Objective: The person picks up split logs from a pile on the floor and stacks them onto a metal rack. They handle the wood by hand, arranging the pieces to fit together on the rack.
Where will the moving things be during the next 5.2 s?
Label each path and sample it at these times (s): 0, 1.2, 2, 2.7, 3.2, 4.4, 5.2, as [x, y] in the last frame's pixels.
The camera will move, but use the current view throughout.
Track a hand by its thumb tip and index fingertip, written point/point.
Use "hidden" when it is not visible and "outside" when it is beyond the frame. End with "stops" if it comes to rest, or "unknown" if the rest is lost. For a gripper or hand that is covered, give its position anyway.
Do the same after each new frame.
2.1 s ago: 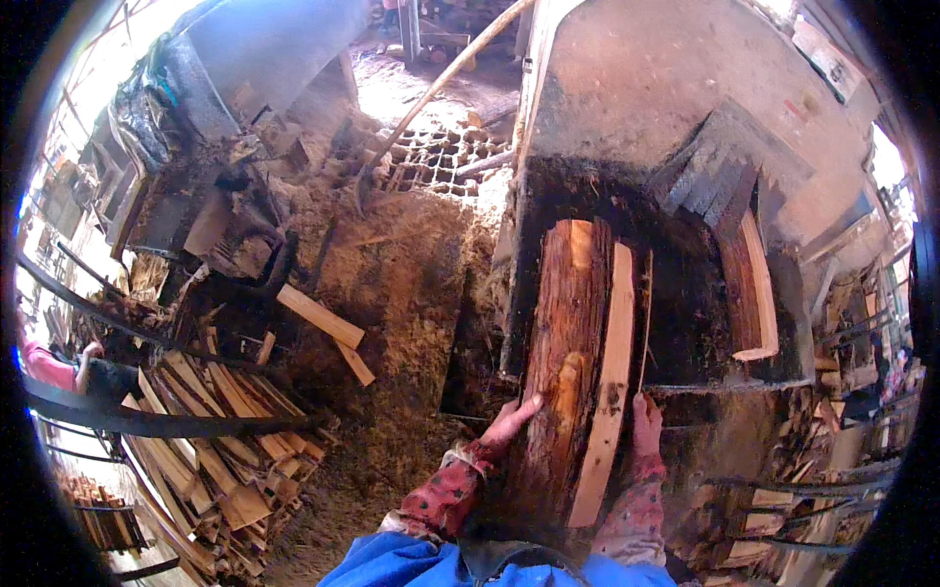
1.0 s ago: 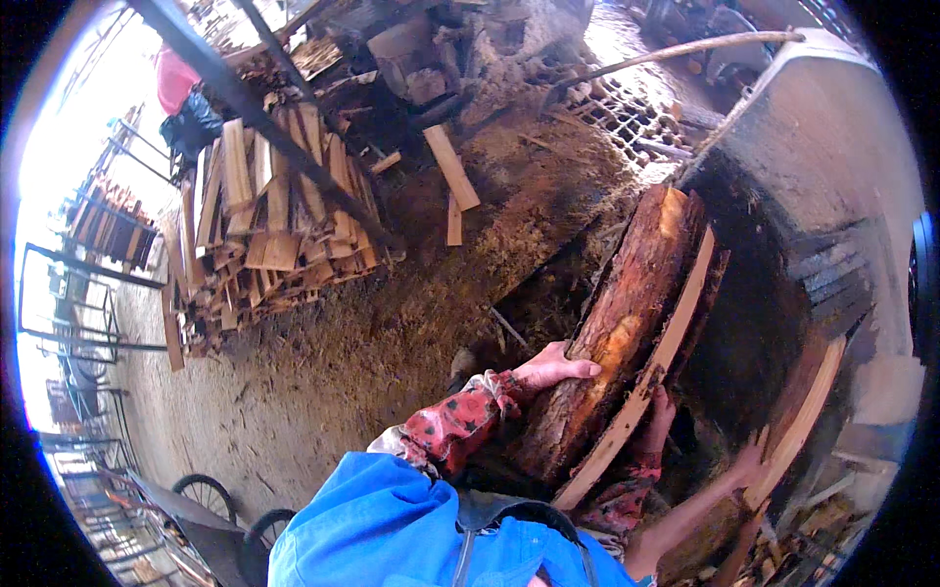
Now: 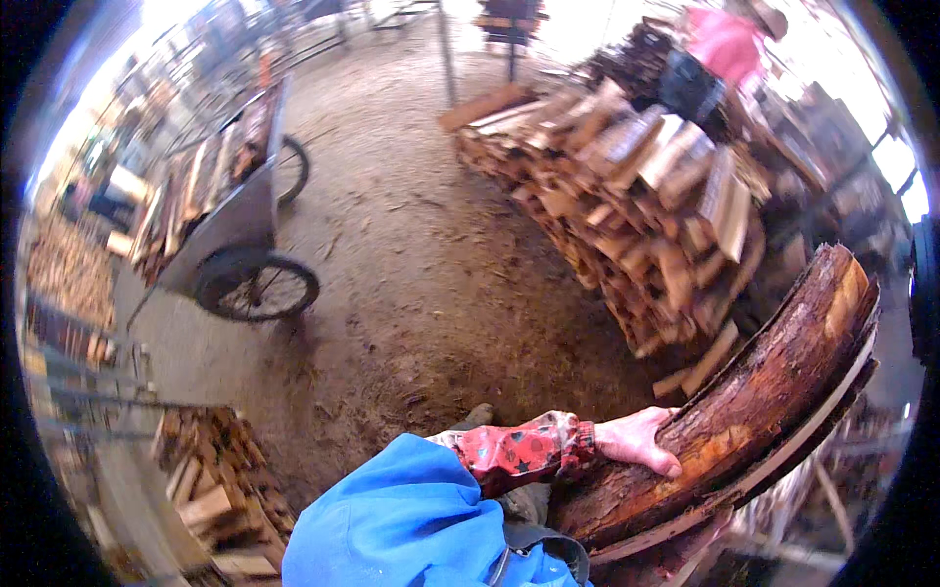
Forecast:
bundle of bark-covered wood slabs: [742, 418] [361, 170] [245, 155] [215, 162] [166, 166] [160, 184] [170, 178]
left hand: [680, 481]/[705, 435] [313, 262]/[318, 230] [223, 190]/[229, 186] [199, 183]/[207, 182] [146, 178]/[154, 178] [159, 190]/[152, 194] [129, 251]/[125, 255]
right hand: [728, 522]/[732, 505] [430, 206]/[451, 187] [270, 151]/[289, 152] [230, 152]/[243, 156] [181, 157]/[183, 164] [170, 185]/[183, 179] [173, 177]/[181, 178]

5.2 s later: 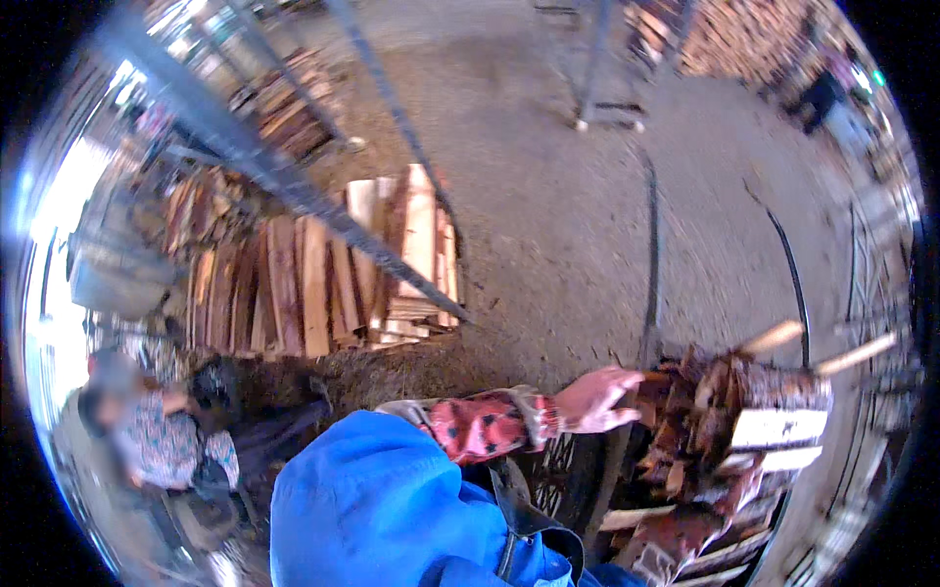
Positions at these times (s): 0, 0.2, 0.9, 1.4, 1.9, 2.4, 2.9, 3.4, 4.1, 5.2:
bundle of bark-covered wood slabs: [778, 418] [781, 421] hidden hidden hidden [786, 424] [769, 418] [765, 424] [779, 435] [783, 440]
narrow reddish bark slab: [775, 461] hidden hidden hidden hidden hidden [786, 463] [783, 470] [784, 479] [782, 485]
left hand: [632, 417]/[640, 384] [537, 390]/[526, 372] [506, 326]/[485, 329] [527, 359]/[506, 359] [544, 372]/[524, 371] [541, 384]/[532, 376] [569, 385]/[571, 371] [646, 446]/[652, 427] [735, 461]/[762, 430] [740, 460]/[770, 449]
right hand: [760, 456]/[761, 450] [725, 391]/[729, 380] [420, 233]/[418, 225] [418, 239]/[415, 234] [493, 246]/[485, 242] [760, 385]/[760, 381] [768, 443]/[769, 462] [762, 448]/[767, 462] [755, 464]/[766, 474] [641, 533]/[650, 551]

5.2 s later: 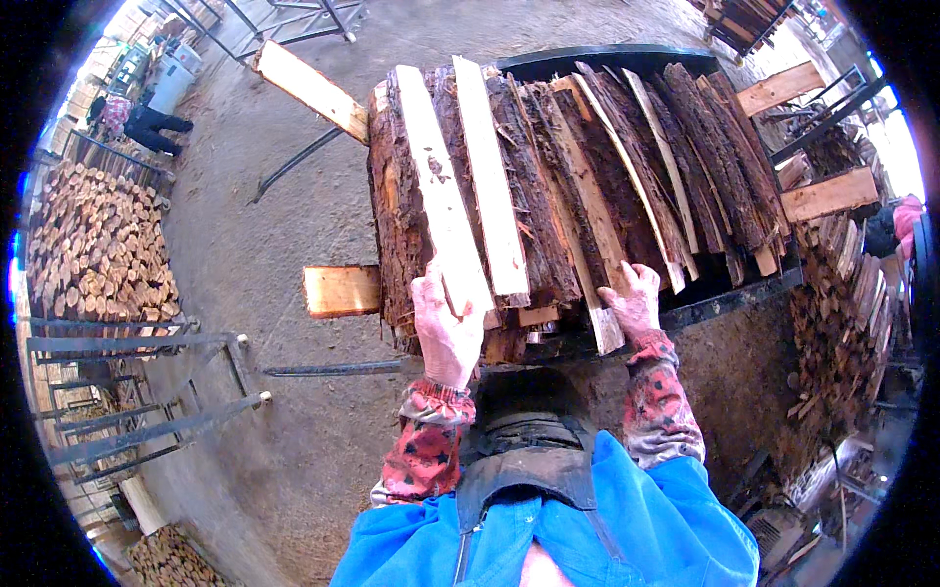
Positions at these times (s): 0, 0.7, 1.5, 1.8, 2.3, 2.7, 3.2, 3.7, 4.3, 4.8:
narrow reddish bark slab: [489, 176] [522, 173] [516, 191] [499, 148] [496, 205] [423, 174] [373, 170] [356, 184] [280, 217] [226, 242]
left hand: [473, 291]/[442, 257] [456, 314]/[430, 289] [486, 297]/[467, 260] [500, 276]/[445, 219] [455, 329]/[422, 295] [369, 347]/[342, 337] [409, 317]/[397, 301] [436, 319]/[395, 309] [414, 322]/[392, 312] [351, 285]/[333, 257]
right hand: [606, 289]/[626, 262] [550, 220]/[553, 222] [581, 299]/[575, 262] [563, 310]/[561, 267] [499, 123]/[505, 61] [287, 154]/[299, 49] [259, 208]/[252, 112] [256, 249]/[236, 146] [275, 306]/[239, 215] [269, 302]/[237, 230]

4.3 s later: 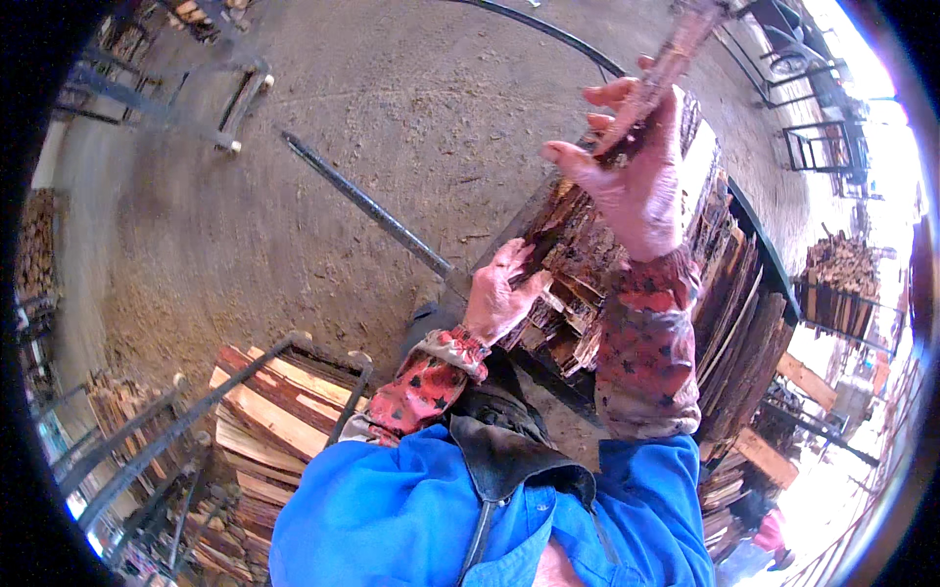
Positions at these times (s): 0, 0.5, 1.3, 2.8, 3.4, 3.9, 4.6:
narrow reddish bark slab: [639, 110] [555, 40] [506, 57] [736, 217] hidden hidden hidden
left hand: [548, 277]/[524, 241] [571, 208]/[570, 162] [556, 190]/[567, 167] [561, 415]/[559, 405] [576, 480]/[574, 473] [582, 460]/[581, 455] [585, 581]/[584, 577]
right hand: [545, 155]/[639, 62] [545, 144]/[628, 68] [578, 264]/[646, 221] [527, 462]/[521, 459] [516, 507]/[509, 503] [525, 540]/[519, 537] [518, 574]/[513, 571]

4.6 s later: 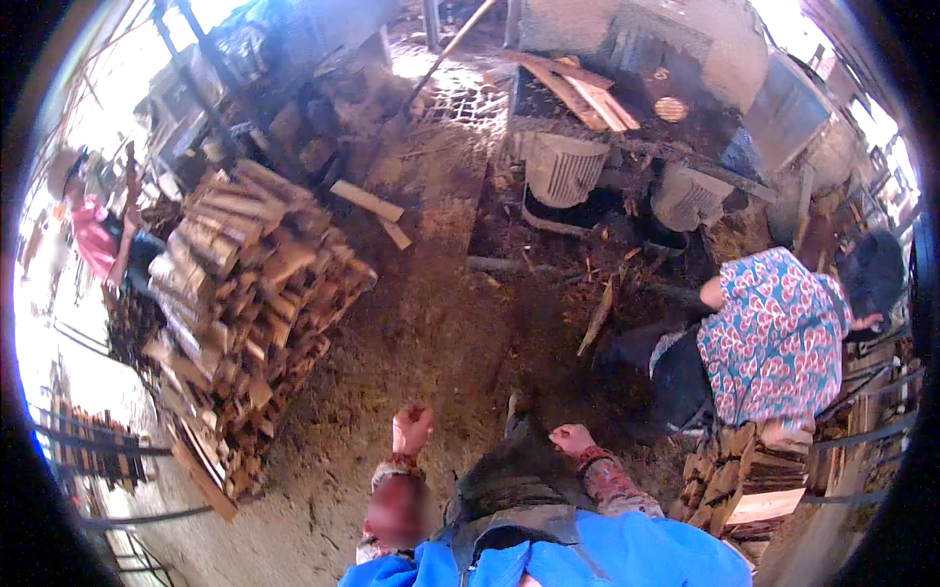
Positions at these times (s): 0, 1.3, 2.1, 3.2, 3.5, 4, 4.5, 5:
thin bark-backed wood slab: [566, 70] [566, 70] [566, 70] [516, 63] [521, 52] [529, 22] [564, 81] [564, 83]
wide pale slab with a knot: hidden hidden [612, 86] [612, 86] [612, 86] [612, 86] [600, 86] [591, 89]
left hand: [429, 413]/[431, 416] [472, 194]/[473, 197] [547, 101]/[542, 104] [554, 106]/[550, 104] [554, 105]/[549, 102] [553, 104]/[550, 102] [555, 101]/[549, 103] [567, 86]/[559, 88]
right hand: [550, 438]/[555, 439] [601, 209]/[611, 213] [588, 134]/[589, 135] [538, 72]/[542, 65] [538, 58]/[542, 58] [544, 17]/[547, 22] [617, 80]/[624, 80] [608, 88]/[615, 97]

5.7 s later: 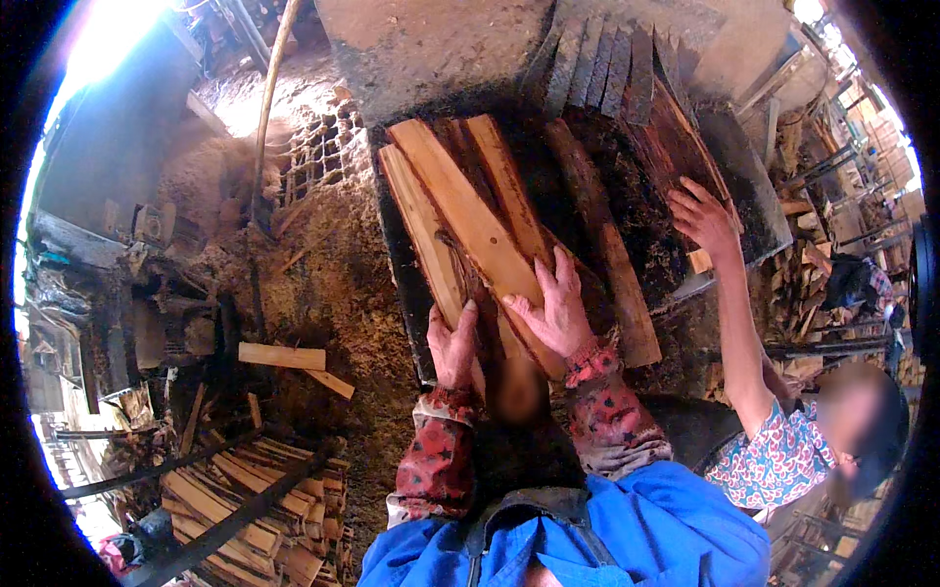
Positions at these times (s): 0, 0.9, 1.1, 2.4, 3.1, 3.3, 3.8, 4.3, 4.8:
wide pale slab with a knot: [479, 238] [480, 256] [478, 261] [473, 264] [456, 277] [462, 268] [470, 270] [475, 267] [483, 261]
narrow bark-edged wood strip: [605, 242] [605, 242] [605, 242] [549, 244] [541, 247] stops
flat pale wood slab: hidden hidden hidden [711, 276] [682, 290] [669, 302] [663, 356] [622, 331] [505, 212]
left hand: [469, 303]/[456, 291] [489, 294]/[463, 285] [488, 294]/[461, 288] [484, 300]/[454, 290] [471, 299]/[441, 295] [476, 300]/[446, 294] [481, 301]/[451, 291] [483, 303]/[454, 292] [492, 298]/[459, 285]
right hand: [511, 301]/[539, 258] [527, 309]/[542, 266] [564, 310]/[580, 278] [571, 325]/[579, 306] [682, 322]/[697, 317] [668, 341]/[679, 338] [657, 407]/[664, 403] [634, 414]/[645, 406] [528, 260]/[547, 237]

